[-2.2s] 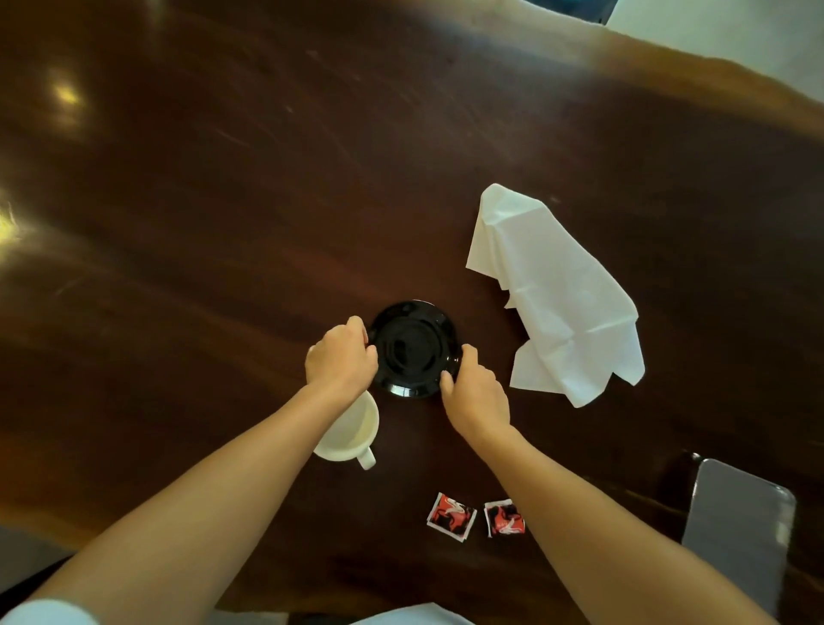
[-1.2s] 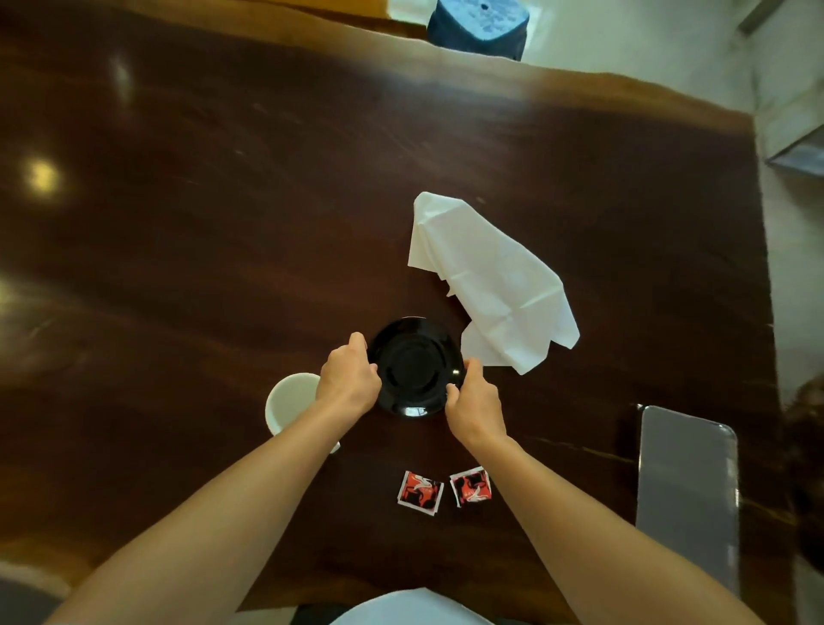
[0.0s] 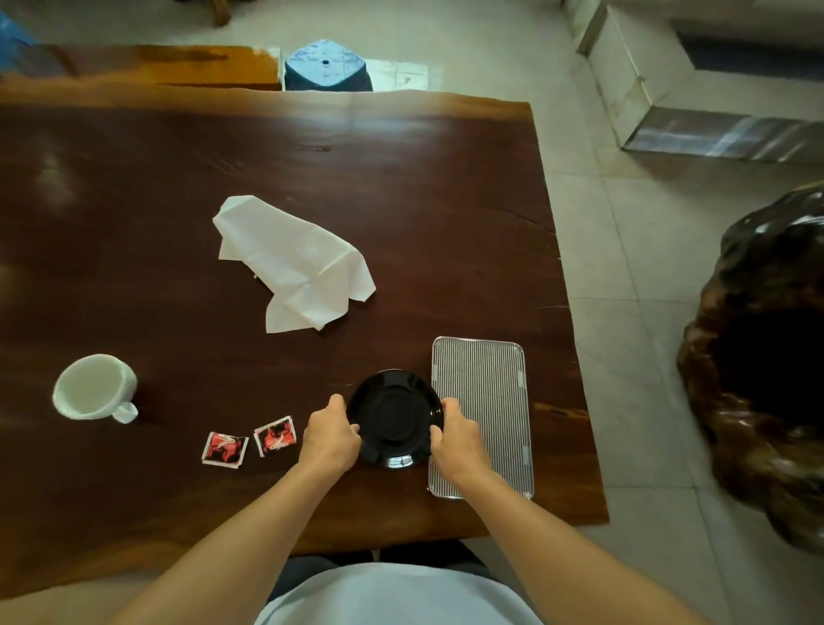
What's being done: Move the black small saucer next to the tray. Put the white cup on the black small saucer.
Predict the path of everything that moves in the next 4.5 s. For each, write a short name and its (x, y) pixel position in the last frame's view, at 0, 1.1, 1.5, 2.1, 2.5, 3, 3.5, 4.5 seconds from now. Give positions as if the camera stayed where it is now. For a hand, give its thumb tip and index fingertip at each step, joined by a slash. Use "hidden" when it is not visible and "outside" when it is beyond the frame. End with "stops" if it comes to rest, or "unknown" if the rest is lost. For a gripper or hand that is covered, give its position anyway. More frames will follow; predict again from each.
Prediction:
small black saucer: (394, 417) (379, 416) stops
white cup: (97, 388) (97, 388) (97, 388) (97, 388) (97, 388) (97, 388) (97, 388) (215, 380)
left hand: (355, 422)/(348, 415) (344, 421)/(338, 413) (343, 424)/(339, 415) (303, 430)/(297, 431) (183, 465)/(182, 468) (34, 461)/(42, 466) (69, 428)/(64, 418) (222, 404)/(203, 363)
right hand: (432, 425)/(435, 409) (405, 437)/(423, 405) (408, 430)/(428, 405) (357, 431)/(360, 426) (257, 436)/(254, 430) (140, 420)/(142, 403) (121, 397)/(118, 351) (208, 397)/(226, 361)

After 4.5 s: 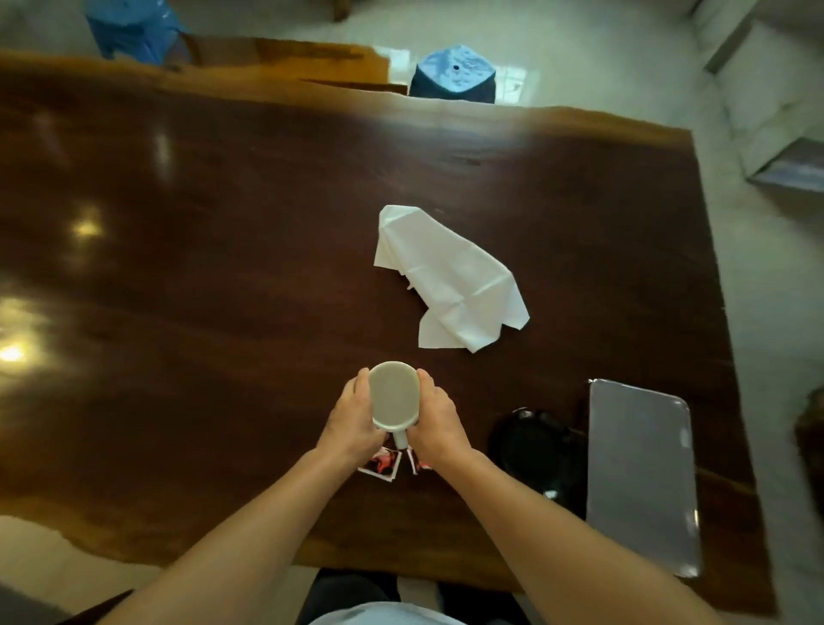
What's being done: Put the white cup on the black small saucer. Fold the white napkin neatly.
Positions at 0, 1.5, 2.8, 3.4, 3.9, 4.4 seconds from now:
white cup: (394, 396) (543, 458) stops
left hand: (399, 420)/(379, 376) (538, 480)/(526, 415) (492, 432)/(494, 410) (483, 366)/(476, 368) (475, 343)/(460, 333) (463, 327)/(458, 325)
right hand: (389, 412)/(402, 377) (538, 488)/(561, 444) (577, 425)/(568, 414) (517, 361)/(510, 349) (491, 345)/(484, 339) (481, 323)/(480, 328)

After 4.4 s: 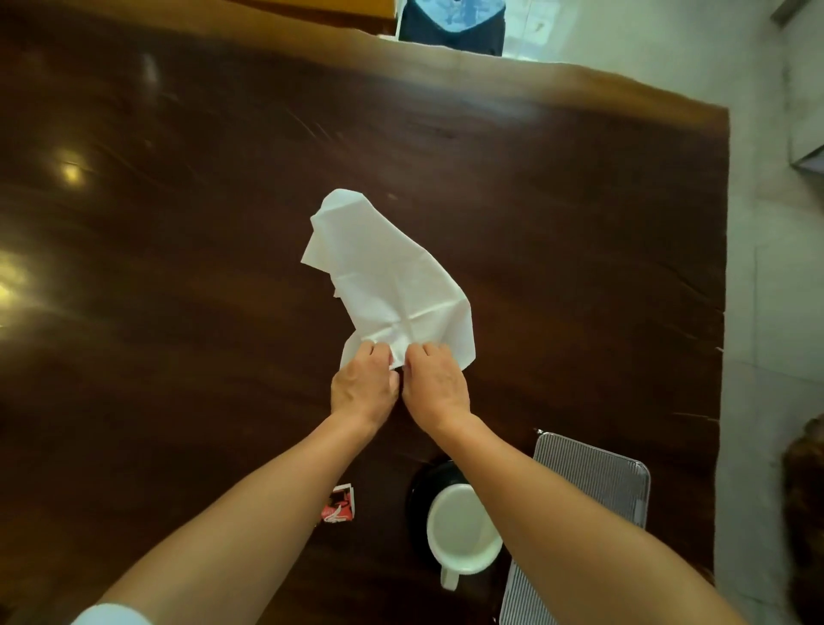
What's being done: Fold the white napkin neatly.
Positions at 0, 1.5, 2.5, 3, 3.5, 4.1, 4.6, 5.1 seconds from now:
white cloth napkin: (390, 281) (322, 403) (199, 265) (223, 346) (232, 316) (255, 307) stops
left hand: (389, 363)/(386, 358) (129, 315)/(120, 324) (8, 324)/(32, 304) (78, 371)/(88, 371) (105, 274)/(108, 282) (133, 256)/(140, 270) (156, 267)/(128, 252) (215, 321)/(199, 283)
right hand: (410, 361)/(411, 366) (517, 281)/(481, 265) (395, 340)/(379, 326) (384, 369)/(373, 370) (362, 267)/(364, 275) (379, 251)/(381, 264) (367, 247)/(381, 248) (260, 309)/(270, 275)

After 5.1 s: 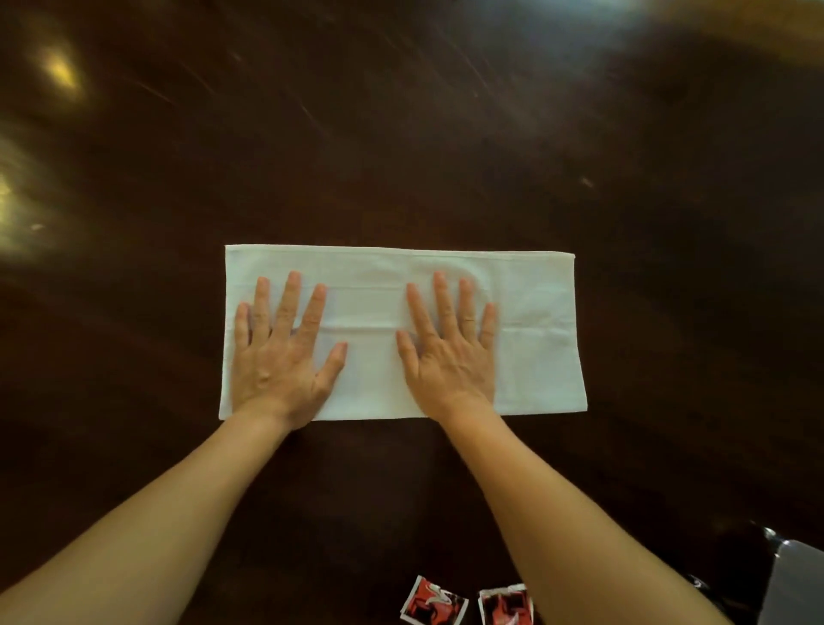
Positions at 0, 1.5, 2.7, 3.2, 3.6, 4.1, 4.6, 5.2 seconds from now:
white cloth napkin: (403, 332) (447, 421) (486, 404) (433, 524) (427, 453) (415, 464) (424, 467) (413, 464)
left hand: (340, 343)/(315, 284) (386, 407)/(394, 365) (389, 308)/(380, 289) (350, 402)/(344, 408) (353, 354)/(352, 353) (319, 482)/(321, 478) (391, 447)/(387, 382) (379, 443)/(360, 383)
right hand: (404, 332)/(418, 283) (510, 446)/(523, 412) (643, 361)/(640, 349) (594, 453)/(588, 457) (539, 394)/(533, 394) (491, 507)/(488, 510) (400, 459)/(417, 409) (460, 460)/(494, 414)

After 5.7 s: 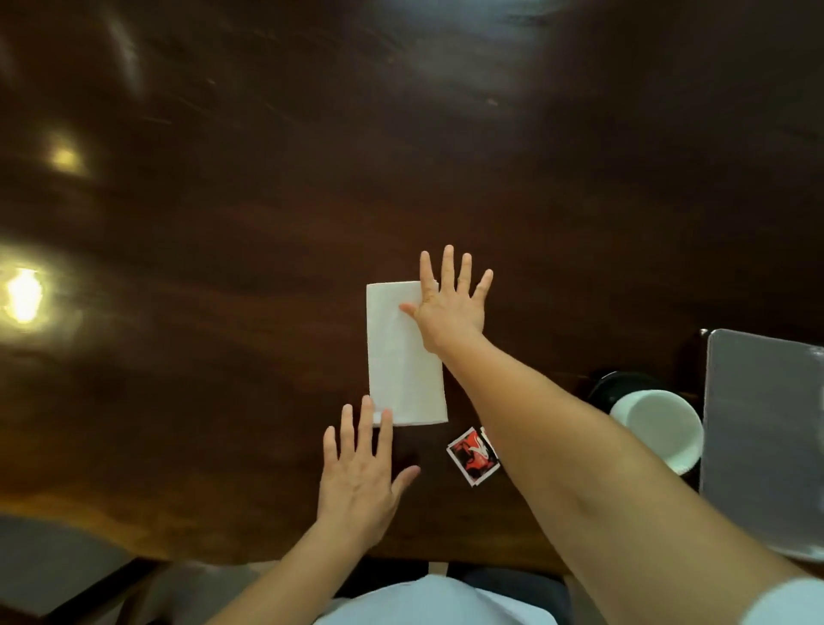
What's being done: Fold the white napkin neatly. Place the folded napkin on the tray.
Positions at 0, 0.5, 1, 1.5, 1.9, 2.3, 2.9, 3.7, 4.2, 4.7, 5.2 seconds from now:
white cloth napkin: (406, 353) (404, 360) (402, 391) (399, 400) (402, 396) (404, 412) (558, 413) outside (789, 403) (767, 378) (783, 378)
left hand: (412, 462)/(377, 423) (412, 422)/(393, 395) (411, 430)/(397, 375) (376, 374)/(362, 344) (408, 412)/(388, 365) (384, 399)/(373, 395) (537, 369)/(518, 392) outside (773, 443)/(737, 408) (745, 407)/(715, 379) (767, 396)/(784, 397)
right hand: (405, 300)/(430, 252) (420, 295)/(415, 282) (428, 416)/(411, 389) (421, 391)/(416, 347) (402, 407)/(410, 359) (425, 397)/(425, 388) (593, 392)/(572, 392) outside outside (813, 423)/(787, 408) outside

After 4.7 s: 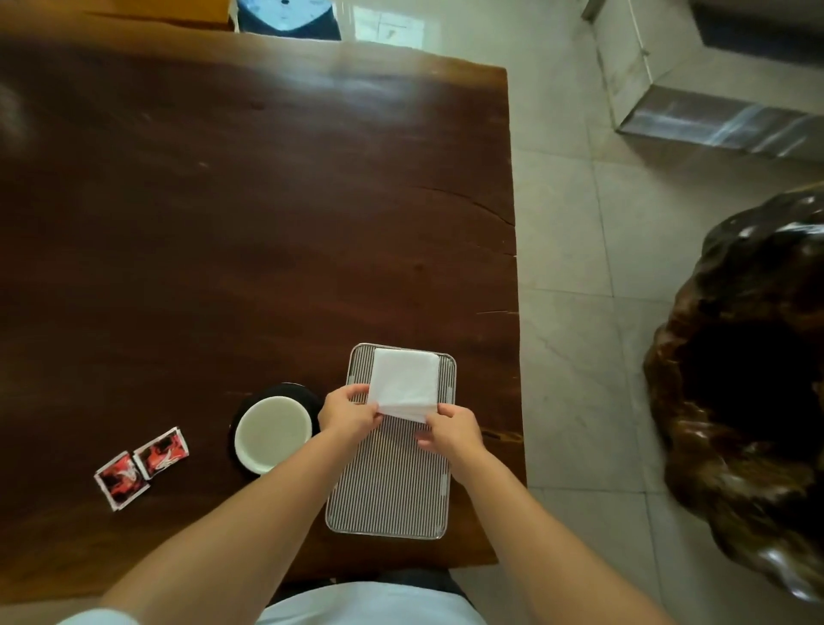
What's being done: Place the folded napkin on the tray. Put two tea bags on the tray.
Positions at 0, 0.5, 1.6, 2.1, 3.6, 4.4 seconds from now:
red and black tea bag: (121, 481) (121, 481) (116, 480) (127, 483) (350, 425) (374, 459)
red and black tea bag: (161, 452) (161, 452) (154, 453) (169, 460) (409, 430) (418, 460)
left hand: (377, 408)/(366, 387) (350, 392)/(354, 392) (105, 491)/(87, 486) (122, 481)/(101, 472) (358, 459)/(354, 447) (375, 474)/(369, 487)
right hand: (430, 417)/(422, 407) (436, 393)/(429, 394) (142, 456)/(141, 443) (156, 467)/(152, 442) (409, 457)/(412, 448) (427, 483)/(428, 484)

